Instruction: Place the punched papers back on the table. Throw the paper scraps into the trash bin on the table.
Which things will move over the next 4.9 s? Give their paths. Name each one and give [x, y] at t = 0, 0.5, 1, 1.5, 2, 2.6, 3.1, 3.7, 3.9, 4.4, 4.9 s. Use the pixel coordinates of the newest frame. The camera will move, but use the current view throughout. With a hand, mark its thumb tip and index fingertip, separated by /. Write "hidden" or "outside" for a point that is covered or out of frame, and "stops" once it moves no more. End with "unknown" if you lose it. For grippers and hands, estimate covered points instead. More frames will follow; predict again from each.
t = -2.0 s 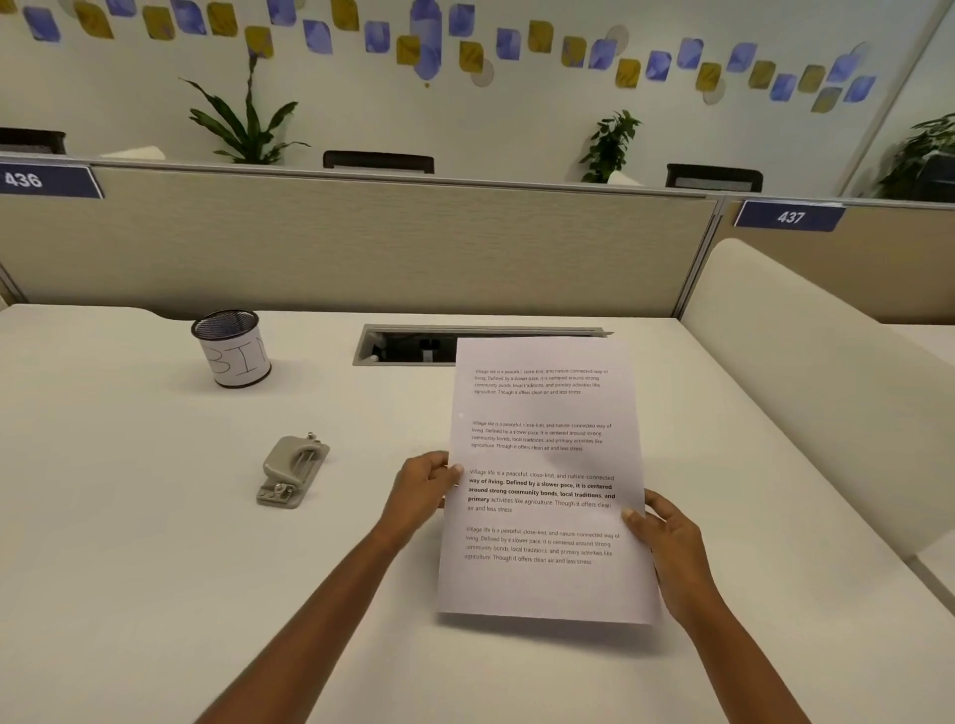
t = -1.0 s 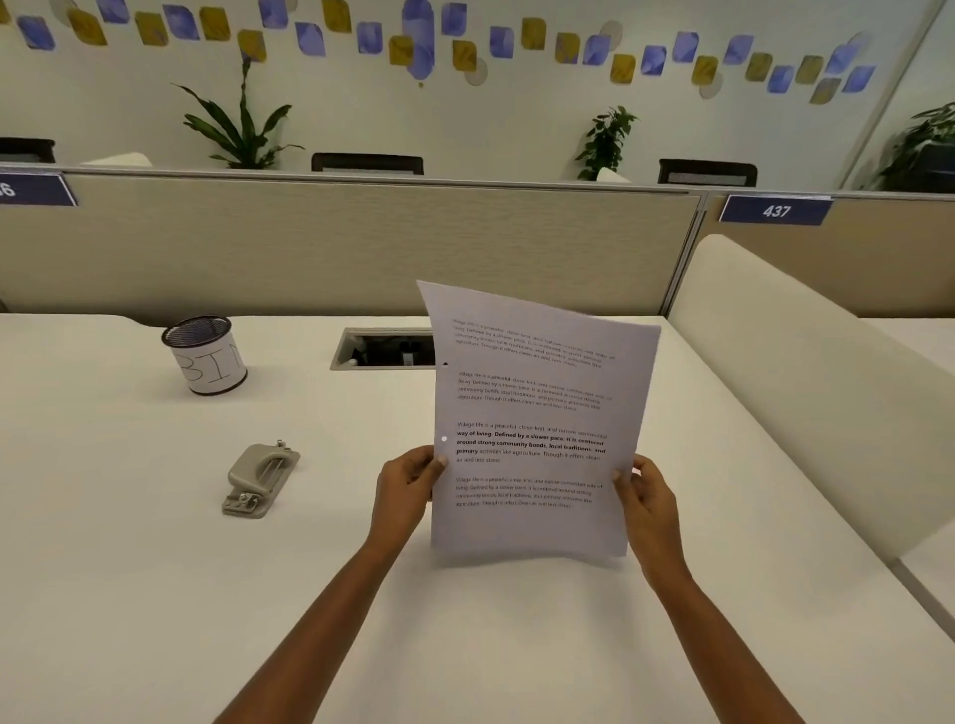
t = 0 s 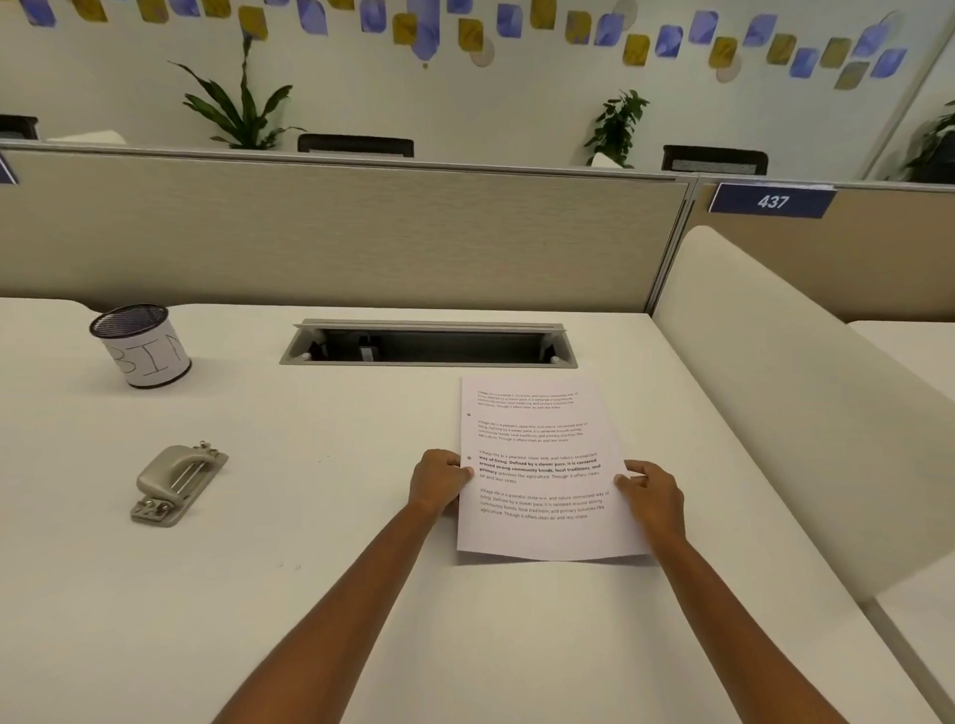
left hand: [467, 473]/[471, 477] [477, 466]/[465, 438] [476, 463]/[468, 437] [442, 477]/[443, 447] [256, 481]/[262, 445] [72, 483]/[72, 461] [99, 497]/[98, 484] [101, 500]/[99, 486] [101, 500]/[100, 487] [113, 475]/[122, 445] [130, 436]/[144, 409]
right hand: [623, 479]/[626, 466] [627, 472]/[631, 458] [627, 468]/[625, 460] [606, 474]/[603, 459] [428, 522]/[419, 518] [291, 597]/[288, 581] [279, 565]/[281, 555] [292, 553]/[289, 557] [295, 550]/[298, 554] [259, 464]/[255, 466] [122, 311]/[127, 319]

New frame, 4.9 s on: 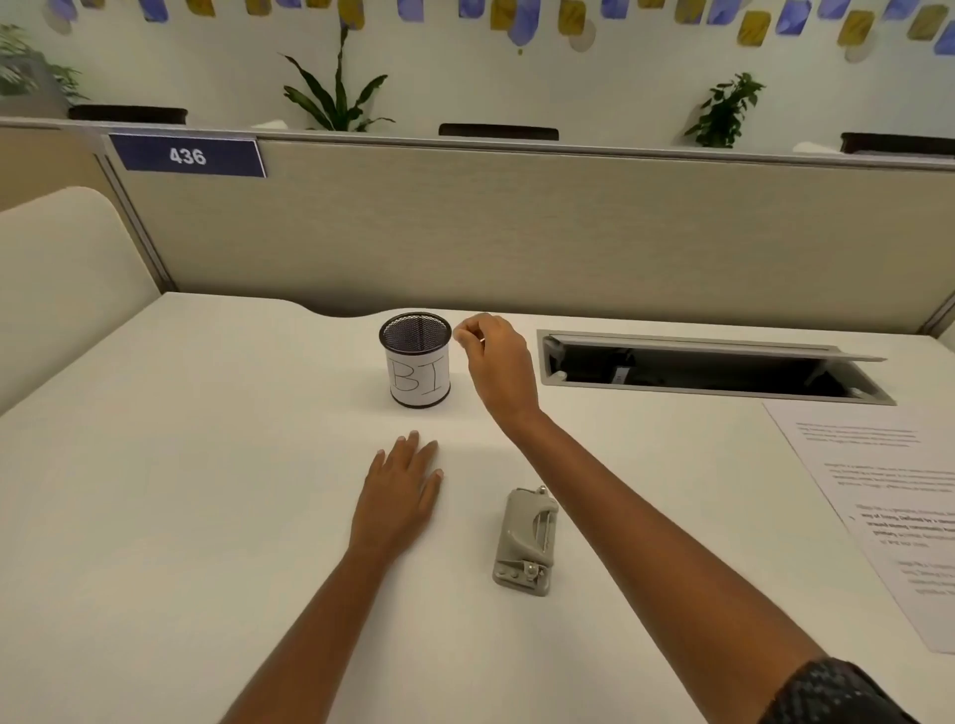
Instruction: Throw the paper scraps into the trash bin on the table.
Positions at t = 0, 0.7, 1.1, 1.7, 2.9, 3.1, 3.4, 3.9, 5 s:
tiny white paper scrap: [482, 340] [448, 324] hidden hidden hidden hidden hidden hidden hidden
left hand: [434, 467]/[432, 434] [432, 464]/[430, 433] [434, 476]/[427, 442] [459, 507]/[450, 469] stops
right hand: [464, 328]/[458, 336] [451, 324]/[451, 329] [643, 450]/[634, 445] [713, 524]/[677, 500] [681, 544]/[666, 531] [669, 540]/[656, 529] [662, 534]/[656, 534] [672, 524]/[663, 525] [671, 524]/[666, 531]

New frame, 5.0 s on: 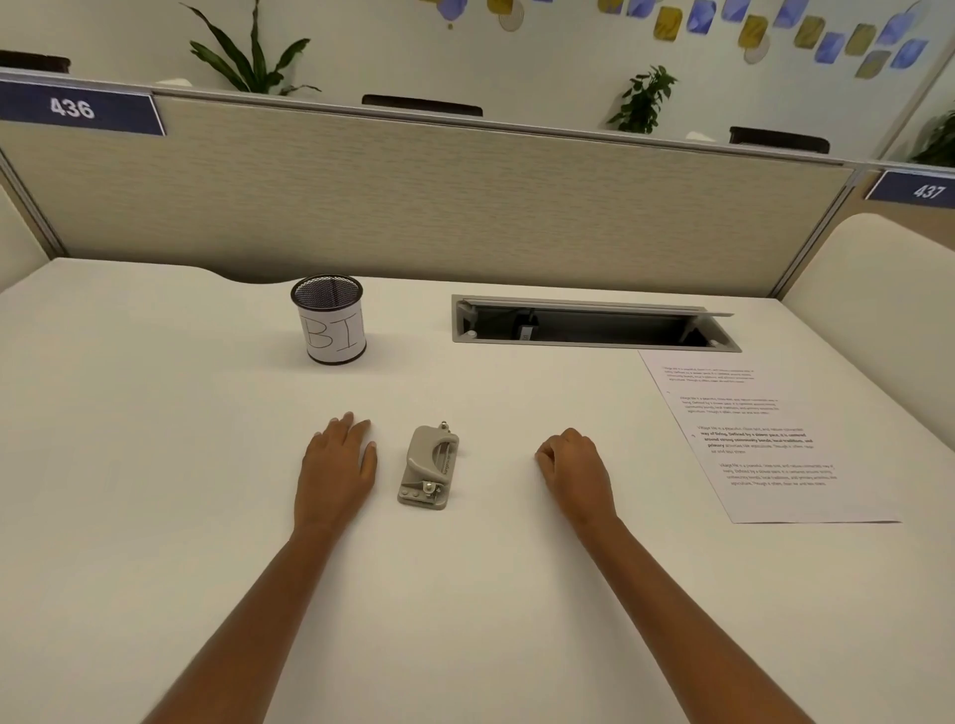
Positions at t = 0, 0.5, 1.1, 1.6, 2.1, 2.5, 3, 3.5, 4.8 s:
tiny white paper scrap: hidden [556, 415] [380, 279] [343, 274] hidden hidden hidden hidden hidden
left hand: [366, 444]/[362, 419] [362, 438]/[360, 414] [360, 420]/[360, 397] [360, 412]/[360, 387] [356, 416]/[357, 395] [357, 431]/[354, 412] [361, 454]/[357, 429] stops
right hand: [552, 447]/[550, 455] [555, 415]/[546, 423] [383, 281]/[377, 296] [351, 276]/[346, 283] [431, 314]/[429, 321] [563, 443]/[554, 445] [556, 464]/[542, 453] [548, 459]/[542, 462] [549, 453]/[540, 462]

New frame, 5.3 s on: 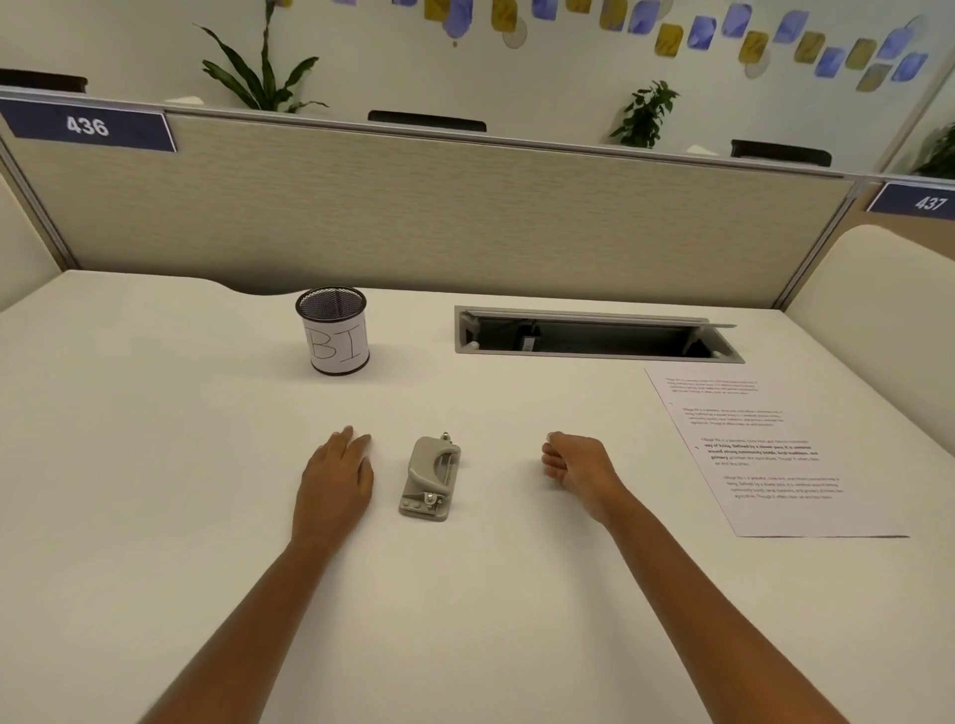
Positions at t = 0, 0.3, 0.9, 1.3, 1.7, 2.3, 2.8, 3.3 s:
tiny white paper scrap: [549, 436] [501, 385] [361, 280] [353, 282] [347, 284] [337, 286] hidden hidden
left hand: [358, 461]/[360, 438] [355, 446]/[355, 419] [346, 423]/[349, 400] stops
right hand: [548, 444]/[557, 448] [497, 386]/[491, 391] [362, 285]/[359, 287] [342, 288]/[340, 291] [341, 288]/[341, 294] [332, 286]/[339, 295] [344, 297]/[340, 298] [340, 287]/[336, 290]

